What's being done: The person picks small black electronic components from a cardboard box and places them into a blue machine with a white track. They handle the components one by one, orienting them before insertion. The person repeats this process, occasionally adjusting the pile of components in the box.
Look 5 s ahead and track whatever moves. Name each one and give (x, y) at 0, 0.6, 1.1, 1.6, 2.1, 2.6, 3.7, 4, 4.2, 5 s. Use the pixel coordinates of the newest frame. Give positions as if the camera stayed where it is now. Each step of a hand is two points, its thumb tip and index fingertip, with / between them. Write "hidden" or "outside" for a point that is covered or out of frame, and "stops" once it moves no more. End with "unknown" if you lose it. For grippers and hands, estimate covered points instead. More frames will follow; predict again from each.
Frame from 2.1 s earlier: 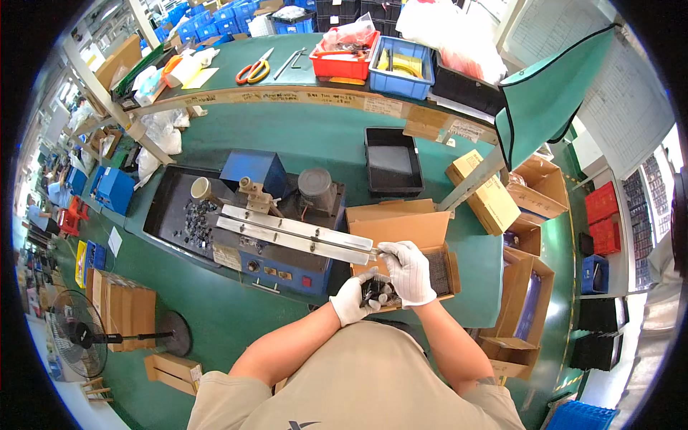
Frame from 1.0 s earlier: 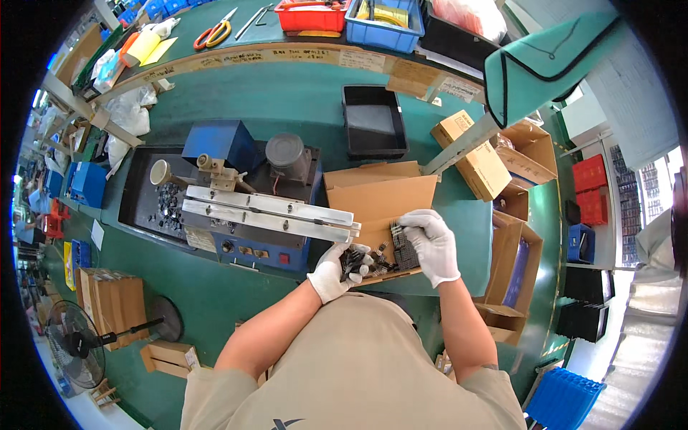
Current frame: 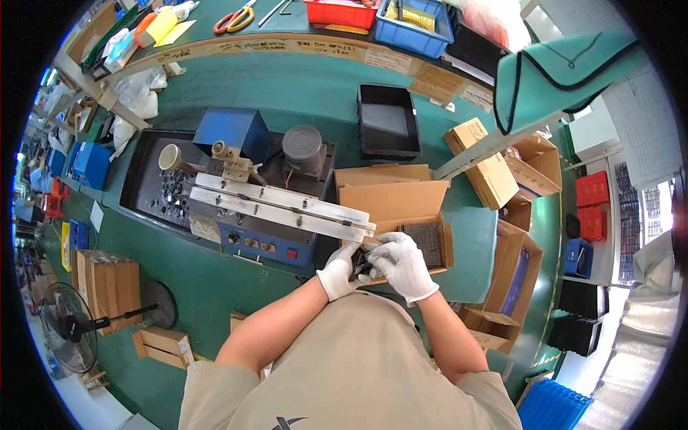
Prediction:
small black electronic component: hidden (383, 229) (359, 227) hidden hidden hidden hidden hidden hidden hidden
small black electronic component: hidden hidden hidden hidden (381, 263) (389, 234) hidden hidden hidden hidden
small black electronic component: hidden hidden hidden hidden hidden hidden hidden (386, 252) (412, 246) (379, 225)
right hand: (376, 260)/(377, 252) (390, 234)/(378, 220) (377, 232)/(372, 213) (365, 280)/(363, 272) (391, 262)/(390, 261) (395, 241)/(387, 226) (375, 262)/(374, 255) (397, 253)/(394, 246) (419, 238)/(414, 231) (386, 232)/(381, 219)

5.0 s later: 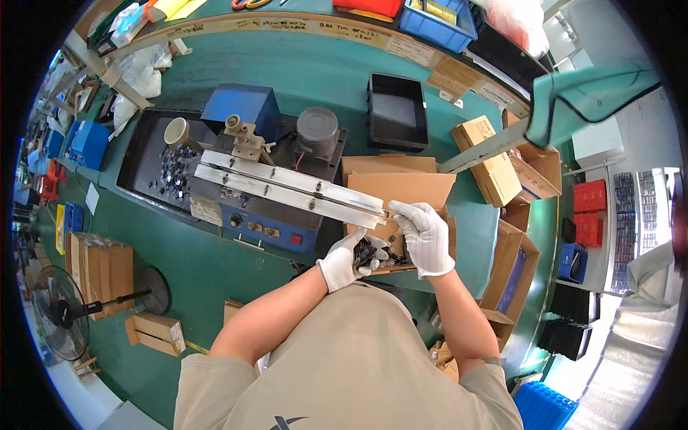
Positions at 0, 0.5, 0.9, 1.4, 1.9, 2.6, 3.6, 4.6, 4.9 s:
small black electronic component: hidden hidden hidden (389, 234) (396, 215) (381, 214) hidden hidden hidden
left hand: (363, 224)/(378, 245) (363, 223)/(380, 242) (366, 223)/(382, 242) (378, 231)/(387, 244) (368, 226)/(382, 237) (364, 223)/(383, 232) (373, 229)/(384, 243) (367, 228)/(382, 239) (374, 230)/(389, 245)
right hand: (398, 221)/(393, 207) (390, 221)/(385, 204) (399, 217)/(402, 206) (392, 235)/(389, 229) (400, 220)/(400, 209) (389, 224)/(390, 205) (406, 234)/(403, 228) (379, 253)/(379, 243) (404, 226)/(403, 221)

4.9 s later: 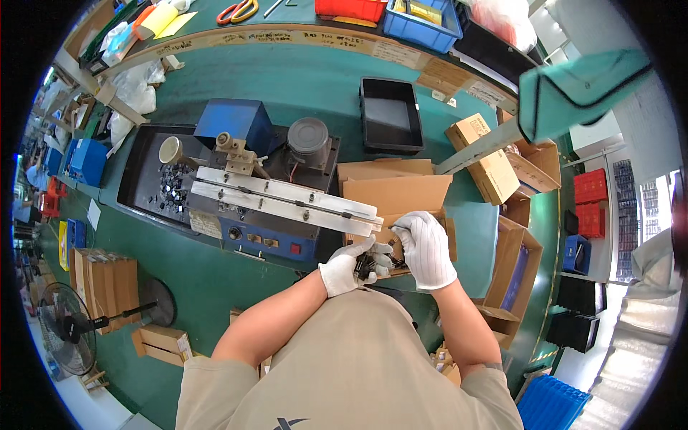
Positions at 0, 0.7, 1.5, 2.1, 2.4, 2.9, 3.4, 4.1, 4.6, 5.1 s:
small black electronic component: hidden hidden (391, 226) (379, 222) (375, 225) hidden hidden hidden hidden hidden
small black electronic component: hidden hidden hidden hidden hidden hidden (400, 249) (411, 230) (385, 223) (373, 226)
left hand: (371, 236)/(387, 250) (361, 233)/(383, 243) (370, 235)/(388, 253) (364, 233)/(382, 248) (362, 230)/(378, 238) (367, 238)/(379, 250) (370, 238)/(377, 253) (368, 237)/(377, 249) (368, 238)/(379, 248) (363, 231)/(379, 238)
right hand: (400, 232)/(399, 227) (382, 252)/(383, 244) (402, 232)/(394, 220) (391, 225)/(387, 215) (381, 233)/(381, 224) (362, 276)/(367, 260) (404, 243)/(396, 245) (412, 235)/(404, 224) (391, 227)/(387, 217) (379, 229)/(377, 214)

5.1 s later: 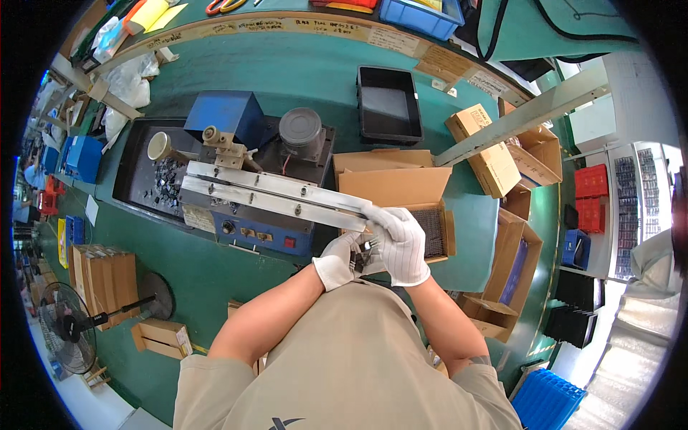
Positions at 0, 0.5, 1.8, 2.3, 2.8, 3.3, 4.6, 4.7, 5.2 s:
small black electronic component: hidden hidden hidden (386, 218) (372, 220) hidden hidden hidden hidden
left hand: (359, 224)/(375, 231) (363, 229)/(378, 241) (371, 235)/(381, 245) (367, 233)/(382, 239) (357, 223)/(380, 232) (360, 228)/(381, 236) (364, 228)/(384, 235) (365, 228)/(385, 238) (364, 226)/(386, 241)
right hand: (374, 223)/(372, 207) (372, 252)/(377, 249) (380, 253)/(378, 244) (396, 227)/(389, 208) (385, 236)/(379, 218) (378, 258)/(375, 245) (373, 256)/(371, 244) (381, 249)/(377, 240) (397, 226)/(393, 221)

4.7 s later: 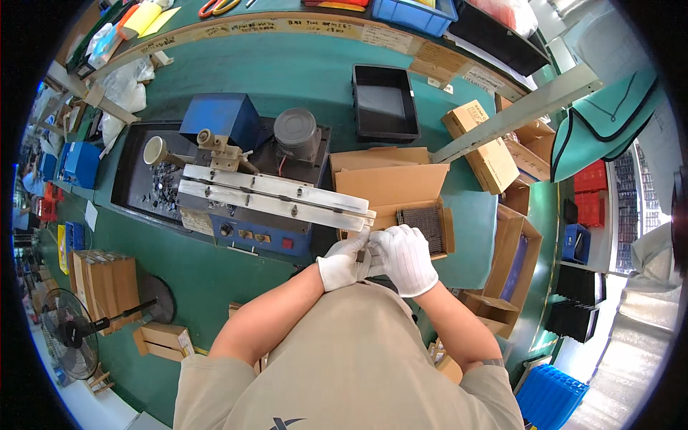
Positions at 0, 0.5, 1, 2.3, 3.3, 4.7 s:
small black electronic component: hidden (384, 219) (367, 216) hidden hidden hidden
left hand: (364, 228)/(383, 237) (362, 226)/(384, 240) (359, 225)/(379, 237) (358, 225)/(377, 234) (351, 234)/(340, 219) (393, 255)/(376, 226)
right hand: (380, 248)/(376, 239) (395, 225)/(391, 220) (384, 221)/(372, 211) (368, 222)/(370, 211) (455, 265)/(463, 260) (453, 264)/(459, 261)

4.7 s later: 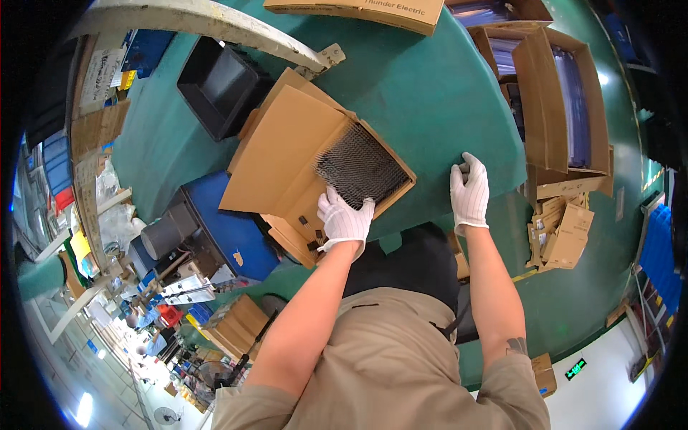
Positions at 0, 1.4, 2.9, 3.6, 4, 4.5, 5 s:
handful of small black electronic components: hidden (348, 207) (296, 231) (302, 226) (308, 223) (296, 236) (296, 243)
small black electronic component: hidden hidden hidden hidden hidden (277, 240) (263, 248)
left hand: (367, 202)/(326, 186) (355, 212)/(332, 196) (275, 220)/(279, 211) (282, 215)/(285, 213) (302, 217)/(308, 214) (273, 225)/(276, 218) (273, 231)/(276, 225)
right hand: (456, 168)/(465, 156) (404, 167)/(407, 150) (297, 275)/(277, 241) (276, 270)/(269, 256) (269, 261)/(279, 247) (275, 242)/(280, 235) (264, 254)/(259, 243)

